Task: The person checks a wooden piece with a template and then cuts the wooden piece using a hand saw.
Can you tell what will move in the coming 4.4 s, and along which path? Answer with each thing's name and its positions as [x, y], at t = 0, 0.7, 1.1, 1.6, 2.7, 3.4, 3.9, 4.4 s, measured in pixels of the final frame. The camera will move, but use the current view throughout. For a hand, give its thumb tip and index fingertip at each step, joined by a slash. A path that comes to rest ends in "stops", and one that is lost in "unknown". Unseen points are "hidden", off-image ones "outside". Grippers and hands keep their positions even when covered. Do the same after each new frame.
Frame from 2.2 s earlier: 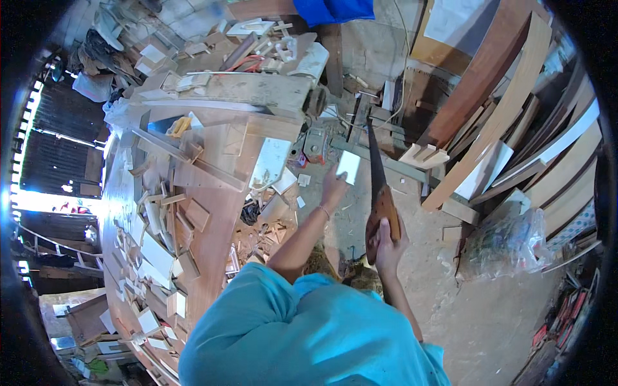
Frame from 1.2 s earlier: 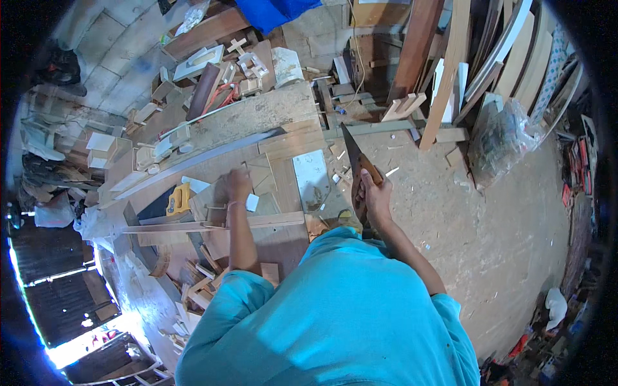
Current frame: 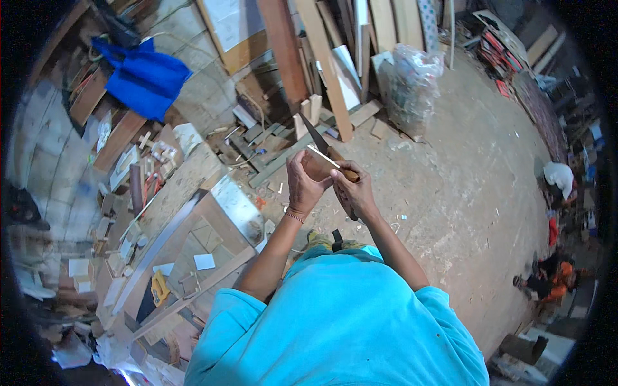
hand saw with wooden handle: [328, 154] [405, 231] [414, 234] [410, 240] [417, 223] [406, 182] [467, 238] [473, 342]
white-faced rectangular plywood template: [319, 164] [387, 216] [404, 214] [398, 201] [403, 212] [393, 159] [476, 211] [492, 329]
left hand: [335, 176]/[304, 150] [380, 184]/[378, 185] [395, 202]/[392, 201] [388, 191]/[389, 187] [395, 203]/[394, 196] [385, 149]/[385, 151] [475, 200]/[474, 201] [493, 321]/[493, 321]
right hand: [332, 171]/[334, 166] [400, 203]/[398, 207] [417, 199]/[415, 206] [410, 209]/[405, 214] [422, 196]/[418, 197] [411, 152]/[406, 157] [484, 218]/[480, 220] [492, 337]/[488, 337]

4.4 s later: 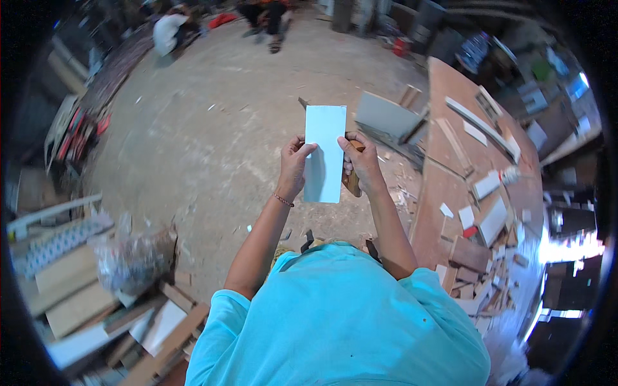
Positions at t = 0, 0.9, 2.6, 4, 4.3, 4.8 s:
hand saw with wooden handle: [351, 174] [449, 150] [494, 161] [371, 289] [379, 303] [353, 312]
white-faced rectangular plywood template: [324, 153] [425, 144] [465, 148] [474, 153] stops
bare wooden plank with pencil line: hidden [442, 133] [442, 133] [396, 309] [414, 320] [382, 338]
left hand: [314, 146]/[313, 141] [423, 136]/[427, 138] [447, 166]/[466, 159] [415, 286]/[439, 317] [453, 309]/[469, 312] [431, 333]/[430, 344]
right hand: [338, 140]/[339, 143] [456, 151]/[456, 150] [485, 166]/[487, 166] [382, 312]/[381, 310] [375, 326]/[372, 320] [343, 330]/[342, 325]

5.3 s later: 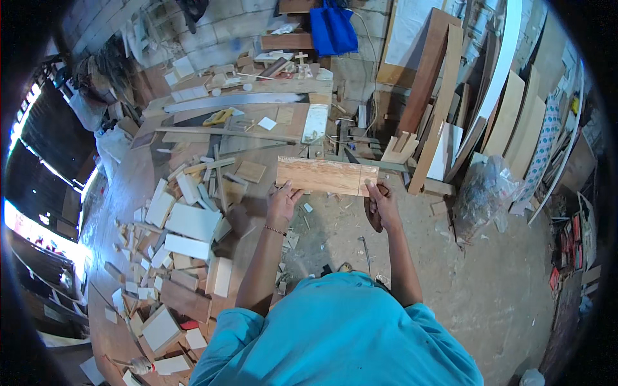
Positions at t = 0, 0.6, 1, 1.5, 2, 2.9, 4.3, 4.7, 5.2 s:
hand saw with wooden handle: [367, 198] [370, 146] [356, 127] [350, 119] [349, 115] [347, 101] [343, 96] [345, 94] [339, 103]
bare wooden plank with pencil line: [326, 177] [328, 138] [310, 139] [314, 137] [317, 126] stops
left hand: [289, 183]/[288, 176] [300, 137]/[297, 136] [291, 140]/[289, 138] [296, 135]/[291, 133] [326, 123]/[326, 112] [328, 121]/[329, 114] stops
right hand: [370, 183]/[370, 189] [361, 141]/[363, 139] [355, 124]/[360, 123] [351, 117]/[354, 120] [350, 115]/[354, 120] [350, 108]/[355, 109] [340, 103]/[348, 101] [349, 94]/[350, 98] [344, 105]/[348, 107]

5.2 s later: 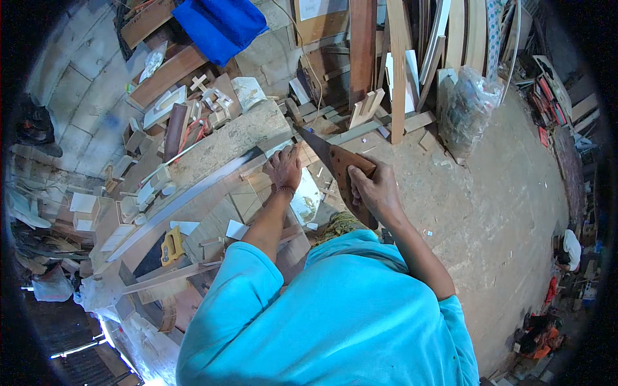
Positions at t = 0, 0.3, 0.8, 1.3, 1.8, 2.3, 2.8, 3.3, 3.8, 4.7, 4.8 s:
hand saw with wooden handle: [335, 162] [326, 163] [323, 154] [319, 158] [317, 155] [317, 154] [314, 154] [315, 155] [313, 157] [313, 150] [313, 150]
right hand: [351, 167]/[351, 160] [340, 175]/[343, 166] [339, 175]/[342, 161] [334, 180]/[340, 163] [332, 181]/[337, 165] [331, 181]/[335, 164] [328, 181]/[334, 164] [327, 181]/[334, 165] [328, 186]/[336, 173] [326, 177]/[334, 170] [326, 177]/[334, 170]

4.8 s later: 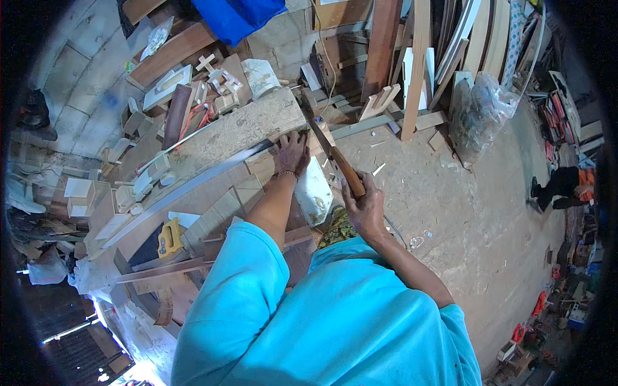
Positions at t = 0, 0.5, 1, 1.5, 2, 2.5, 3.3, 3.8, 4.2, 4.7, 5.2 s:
hand saw with wooden handle: [331, 151] [325, 143] [323, 141] [329, 147] [325, 149] [325, 144] [328, 152] [323, 138] [320, 139] [323, 135] [323, 148]
right hand: [344, 182]/[352, 175] [336, 174]/[346, 163] [336, 172]/[343, 160] [341, 181]/[348, 173] [336, 182]/[344, 170] [331, 181]/[340, 167] [338, 186]/[346, 172] [333, 171]/[340, 158] [329, 177]/[338, 163] [332, 174]/[340, 160] [338, 184]/[346, 169]

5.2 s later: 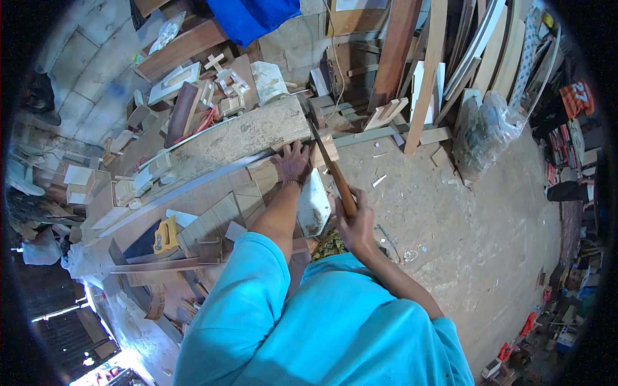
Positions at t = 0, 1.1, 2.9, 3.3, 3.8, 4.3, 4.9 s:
right hand: [340, 199]/[350, 185] [330, 194]/[343, 177] [327, 205]/[339, 182] [329, 208]/[339, 189] [327, 203]/[340, 183] [324, 197]/[335, 175] [327, 203]/[339, 177]

